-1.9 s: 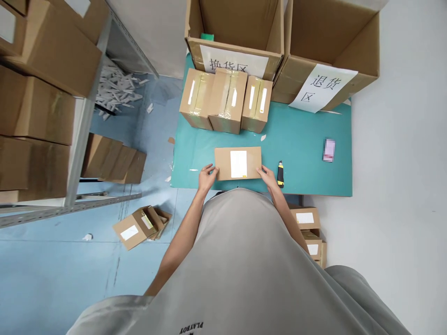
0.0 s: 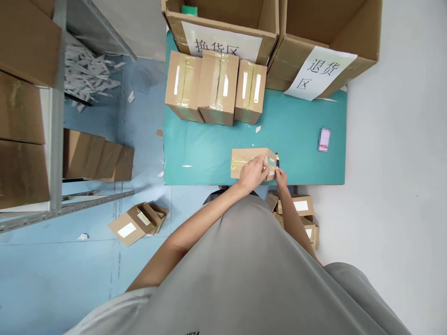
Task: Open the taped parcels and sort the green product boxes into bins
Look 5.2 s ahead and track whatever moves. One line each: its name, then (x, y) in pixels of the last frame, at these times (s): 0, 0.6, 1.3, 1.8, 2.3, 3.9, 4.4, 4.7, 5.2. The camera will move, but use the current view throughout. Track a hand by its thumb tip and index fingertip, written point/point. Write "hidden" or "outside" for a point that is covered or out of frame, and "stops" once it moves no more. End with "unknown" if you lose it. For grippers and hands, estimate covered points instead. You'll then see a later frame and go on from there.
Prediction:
small taped cardboard parcel with white label: (251, 163) (229, 162) (205, 166) (233, 164) (236, 156) (232, 165) stops
medium taped parcel with one white strip: (184, 86) (184, 86) (184, 86) (184, 86) (184, 86) (181, 83) (203, 89) (214, 87) (215, 92)
large taped parcel with one white strip: (218, 87) (218, 87) (218, 87) (218, 87) (218, 87) (216, 85) (236, 88) (247, 86) (247, 90)
small taped parcel with two white strips: (250, 91) (250, 91) (250, 91) (250, 91) (250, 91) (248, 88) (265, 93) (275, 92) (276, 92)
left hand: (269, 167)/(266, 166) (203, 163)/(202, 164) unknown
right hand: (278, 165)/(270, 168) (249, 164)/(248, 162) (197, 182)/(191, 174) (247, 167)/(250, 164) (257, 171)/(256, 166) (246, 98)/(258, 98) (261, 110)/(269, 108) (276, 106)/(281, 110) (270, 164)/(276, 160)

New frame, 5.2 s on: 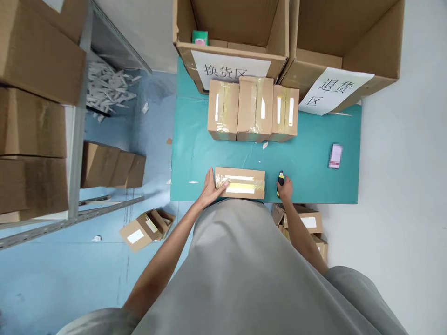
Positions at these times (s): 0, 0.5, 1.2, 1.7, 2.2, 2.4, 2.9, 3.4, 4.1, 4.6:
small taped cardboard parcel with white label: (240, 183) (241, 181) (243, 182) (243, 183) (240, 181) (243, 183) (244, 184) (240, 184) (253, 180) (254, 184)
yellow and black utility knife: (280, 182) (270, 171) (227, 185) (226, 184) (266, 188) (282, 190) (287, 190) (302, 189) (281, 187) (257, 196)
left hand: (228, 183)/(212, 166) (225, 188)/(223, 173) (225, 190)/(226, 174) (225, 190)/(226, 174) (223, 188)/(222, 172) (225, 187)/(224, 172) (231, 174)/(225, 172) (223, 174)/(218, 173) (231, 177)/(229, 168) (238, 177)/(237, 173)
right hand: (277, 180)/(283, 175) (266, 169)/(265, 166) (225, 185)/(228, 181) (224, 184)/(227, 181) unknown

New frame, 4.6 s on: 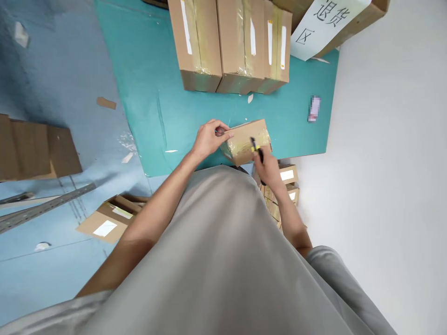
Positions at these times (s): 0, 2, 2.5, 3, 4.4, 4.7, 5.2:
small taped cardboard parcel with white label: (248, 142) (249, 139) (247, 136) (247, 135) (247, 137) (238, 136) (219, 141)
yellow and black utility knife: (258, 152) (274, 149) (271, 145) (266, 141) (268, 154) (273, 156) (253, 147)
left hand: (232, 134)/(229, 131) (241, 128)/(237, 122) (262, 141)/(264, 134) (266, 138)/(263, 135) (262, 141)/(264, 136) (247, 143)/(251, 136) (205, 152)/(195, 139)
right hand: (256, 150)/(253, 151) (273, 147)/(270, 145) (272, 144)/(266, 139) (269, 142)/(266, 140) (268, 152)/(266, 153) (271, 150)/(266, 155) (248, 134)/(253, 145)

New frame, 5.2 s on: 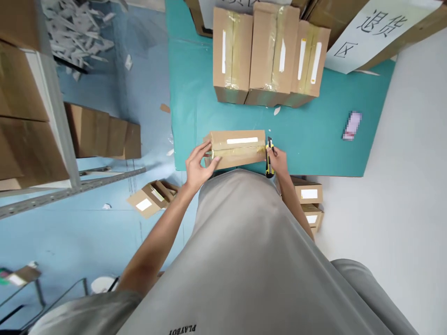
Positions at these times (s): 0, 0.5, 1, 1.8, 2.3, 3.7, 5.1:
small taped cardboard parcel with white label: (236, 149) (250, 149) (249, 150) (252, 151) (235, 150) (268, 147) (271, 149)
yellow and black utility knife: (270, 158) (255, 149) (235, 152) (298, 154) (296, 157) (257, 157) (281, 168)
left hand: (220, 158)/(215, 144) (231, 156)/(230, 146) (232, 156)/(231, 145) (231, 155)/(230, 146) (208, 147)/(206, 141) (254, 139)/(254, 134) (258, 137)/(259, 132)
right hand: (266, 146)/(270, 156) (255, 149)/(253, 146) (236, 151)/(238, 152) (291, 155)/(286, 157) (291, 146)/(290, 152) (254, 157)/(254, 160) (278, 165)/(277, 161)

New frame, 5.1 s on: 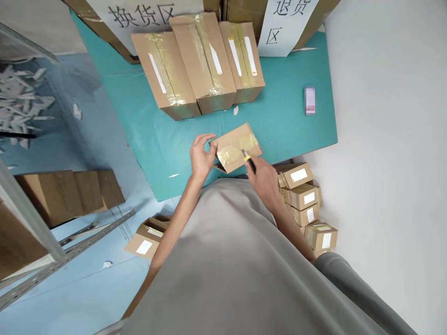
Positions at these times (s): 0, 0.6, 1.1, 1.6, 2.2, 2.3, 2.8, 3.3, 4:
small taped cardboard parcel with white label: (237, 148) (232, 145) (232, 145) (235, 146) (232, 151) (232, 155) (210, 155) (214, 151) (214, 149)
yellow and black utility knife: (250, 163) (263, 145) (262, 144) (266, 155) (268, 144) (267, 144) (254, 148) stops
left hand: (220, 141)/(220, 136) (251, 149)/(255, 141) (251, 149)/(255, 140) (254, 147)/(253, 142) (221, 156)/(184, 140) (213, 159)/(179, 149) (181, 165)/(176, 161) (190, 158)/(189, 154) (205, 182)/(206, 163)
right hand: (247, 161)/(247, 157) (259, 146)/(256, 146) (258, 146)/(256, 146) (264, 158)/(263, 159) (265, 145)/(269, 142) (264, 145)/(269, 141) (239, 140)/(237, 147) (237, 139)/(239, 139) (216, 143)/(214, 119)

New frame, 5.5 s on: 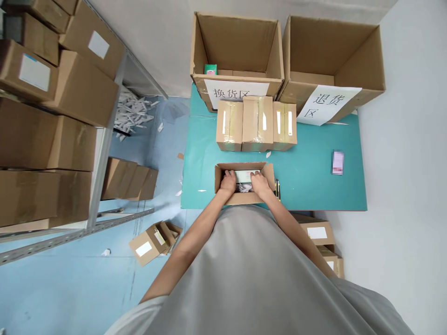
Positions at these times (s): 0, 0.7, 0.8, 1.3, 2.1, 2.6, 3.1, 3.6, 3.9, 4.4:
green product box with pink picture: (243, 177) (244, 178) (245, 178) (244, 177) (243, 167) (243, 160) (252, 162) (240, 163) (239, 167) (244, 168)
left hand: (233, 186)/(233, 174) (239, 187)/(237, 174) (239, 187)/(237, 175) (234, 186)/(235, 173) (231, 181)/(233, 170) (231, 176)/(233, 174) (244, 187)/(241, 173) (232, 185)/(231, 176) (229, 189)/(226, 179) (230, 188)/(223, 183)
right hand: (255, 181)/(251, 175) (254, 180)/(254, 174) (254, 181)/(253, 175) (254, 178)/(255, 168) (247, 147)/(245, 141) (244, 146)/(248, 130) (263, 141)/(265, 133) (241, 146)/(251, 138) (243, 148)/(251, 141) (251, 154)/(264, 147)

